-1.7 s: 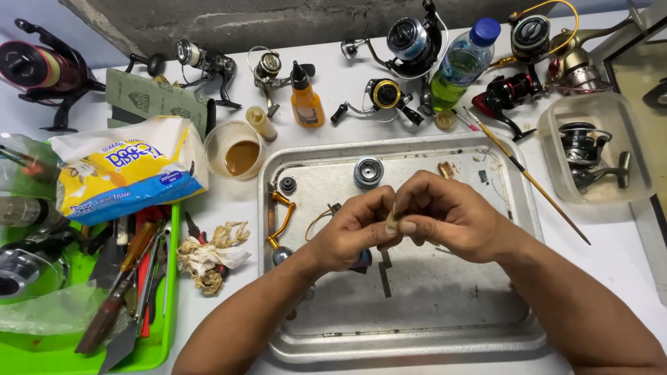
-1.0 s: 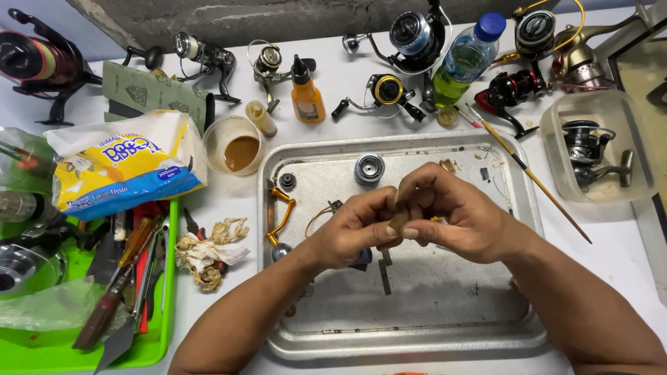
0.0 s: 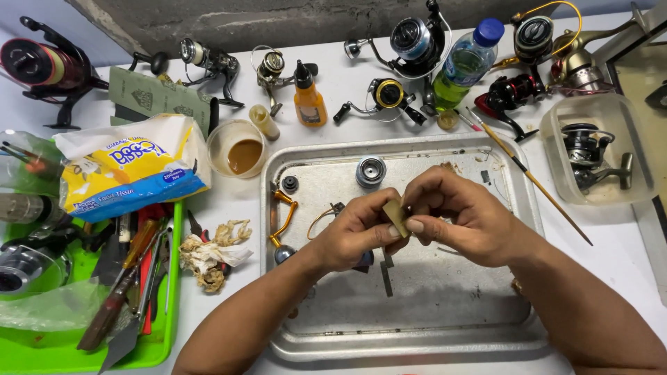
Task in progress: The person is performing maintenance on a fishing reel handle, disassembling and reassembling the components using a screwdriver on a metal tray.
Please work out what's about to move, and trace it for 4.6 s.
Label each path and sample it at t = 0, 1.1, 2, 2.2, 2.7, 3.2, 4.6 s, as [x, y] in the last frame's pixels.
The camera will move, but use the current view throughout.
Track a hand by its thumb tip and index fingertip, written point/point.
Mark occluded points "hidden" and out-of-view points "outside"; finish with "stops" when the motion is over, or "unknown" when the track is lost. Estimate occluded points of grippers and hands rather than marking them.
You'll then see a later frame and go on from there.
small olive-brown sandpaper piece: [396, 217] [428, 208] [416, 198] [396, 222] [400, 229] [402, 234] [397, 228]
left hand: [403, 230]/[407, 231] [399, 218]/[403, 226] [399, 210]/[410, 221] [406, 219]/[406, 232] [413, 227]/[413, 239] [407, 234]/[412, 244] [408, 224]/[405, 237]
right hand: [409, 225]/[398, 203] [434, 203]/[435, 195] [425, 199]/[416, 190] [395, 225]/[387, 214] [403, 229]/[392, 204] [413, 233]/[393, 208] [399, 230]/[411, 219]

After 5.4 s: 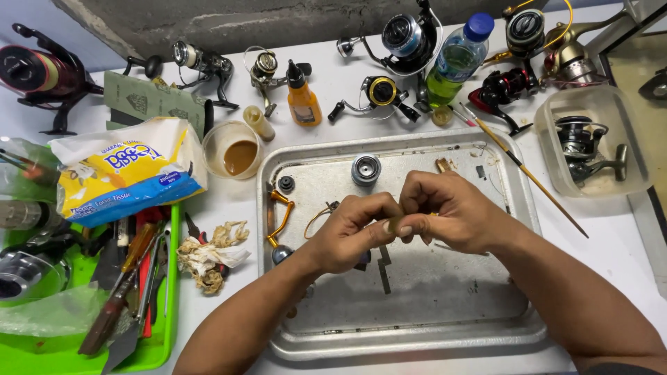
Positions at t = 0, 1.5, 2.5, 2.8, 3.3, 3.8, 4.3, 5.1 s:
small olive-brown sandpaper piece: [394, 225] [392, 228] [396, 229] [398, 232] [394, 231] [401, 222] [390, 229] [408, 223]
left hand: [398, 222]/[403, 234] [411, 227]/[409, 234] [415, 230]/[411, 237] [413, 230]/[411, 237] [418, 230]/[412, 236] [398, 227]/[400, 233] [406, 227]/[401, 232] [402, 222]/[397, 230]
right hand: [397, 226]/[410, 219] [393, 234]/[407, 226] [399, 233]/[397, 218] [402, 234]/[397, 220] [398, 235]/[394, 219] [406, 223]/[404, 218] [397, 230]/[397, 214] [408, 215]/[405, 213]

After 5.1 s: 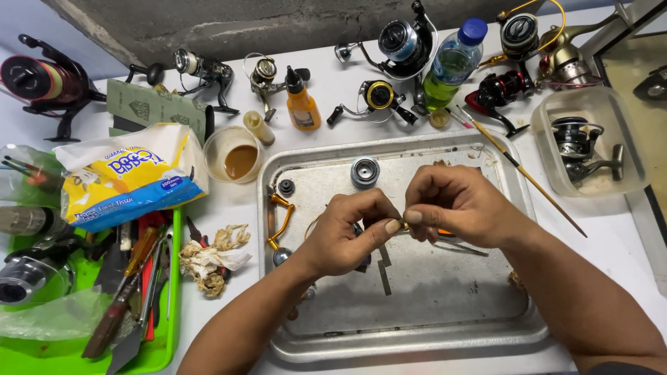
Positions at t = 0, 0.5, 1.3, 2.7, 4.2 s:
small olive-brown sandpaper piece: [406, 224] [403, 218] [404, 229] [390, 236] [396, 243]
left hand: [400, 224]/[396, 231] [403, 224]/[401, 231] [396, 223]/[399, 225] [403, 228]/[400, 231] [396, 239]/[401, 238]
right hand: [406, 216]/[404, 214] [394, 230]/[399, 219] [406, 231]/[404, 220] [394, 233]/[400, 218] [399, 240]/[400, 229]

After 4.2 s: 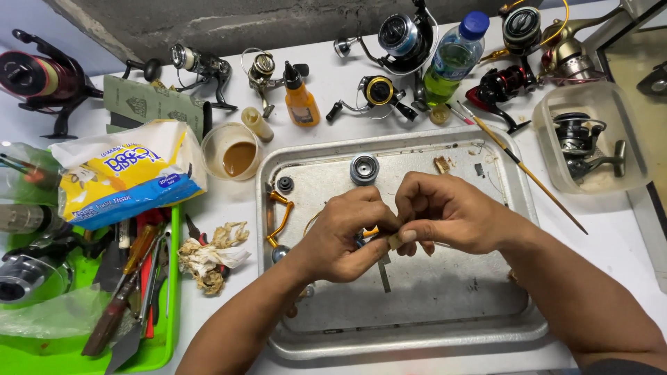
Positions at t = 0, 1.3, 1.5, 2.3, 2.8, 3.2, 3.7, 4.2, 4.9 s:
small olive-brown sandpaper piece: [395, 241] [383, 228] [388, 230] [403, 204] [395, 236] [392, 236] [414, 196] [388, 231] [395, 236]
left hand: [395, 237]/[401, 236] [398, 227]/[396, 232] [397, 229]/[397, 231] [388, 222]/[394, 228] [399, 232]/[401, 242] [401, 226]/[406, 238] [390, 223]/[399, 234] [403, 228]/[405, 236] [401, 227]/[403, 241]
right hand: [398, 238]/[399, 226] [392, 231]/[398, 222] [397, 233]/[395, 217] [414, 210]/[403, 204] [394, 232]/[402, 223] [394, 237]/[402, 227] [415, 198]/[423, 199] [392, 229]/[407, 223] [399, 235]/[403, 226]

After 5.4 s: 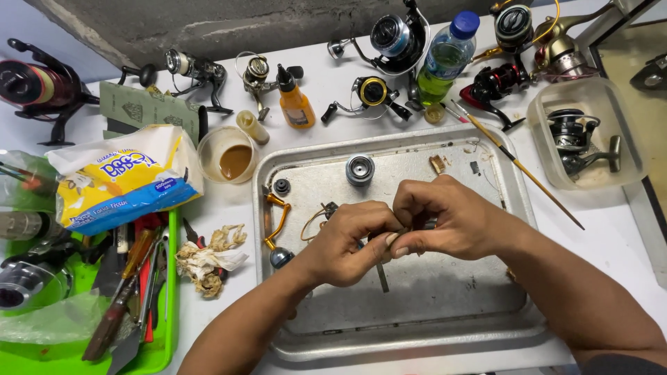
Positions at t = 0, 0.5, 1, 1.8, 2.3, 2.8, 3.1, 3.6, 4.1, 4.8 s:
small olive-brown sandpaper piece: [393, 244] [394, 252] [397, 245] [401, 228] [397, 248] [394, 253] [392, 251] [393, 252] [405, 217] [398, 218]
left hand: [398, 232]/[398, 246] [401, 234]/[401, 250] [399, 233]/[403, 250] [389, 223]/[393, 244] [399, 233]/[396, 256] [401, 229]/[397, 252] [400, 230]/[401, 254] [399, 229]/[397, 253] [393, 233]/[394, 257] [381, 225]/[392, 234]
right hand: [393, 245]/[399, 228] [395, 251]/[396, 229] [398, 240]/[397, 227] [406, 223]/[409, 215] [400, 239]/[401, 223] [395, 252]/[396, 228] [398, 245]/[395, 224] [395, 249]/[389, 215] [415, 202]/[415, 189] [410, 223]/[401, 204]

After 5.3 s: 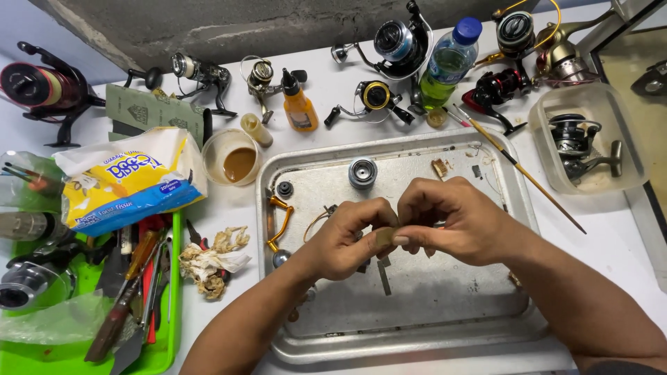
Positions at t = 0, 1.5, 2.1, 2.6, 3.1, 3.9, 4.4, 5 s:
small olive-brown sandpaper piece: [387, 237] [386, 237] [394, 248] [396, 249] [398, 248] [396, 245] [394, 249] [410, 213]
left hand: [399, 234]/[395, 241] [397, 232]/[396, 234] [402, 243]/[405, 242] [400, 247]/[404, 248] [400, 250]/[402, 251] [400, 244]/[399, 244] [402, 245]/[401, 243] [391, 231]/[397, 236]
right hand: [396, 237]/[397, 226] [392, 236]/[399, 229] [394, 255]/[397, 236] [397, 252]/[402, 239] [399, 250]/[402, 241] [397, 246]/[403, 239] [395, 251]/[393, 229] [415, 210]/[411, 200]

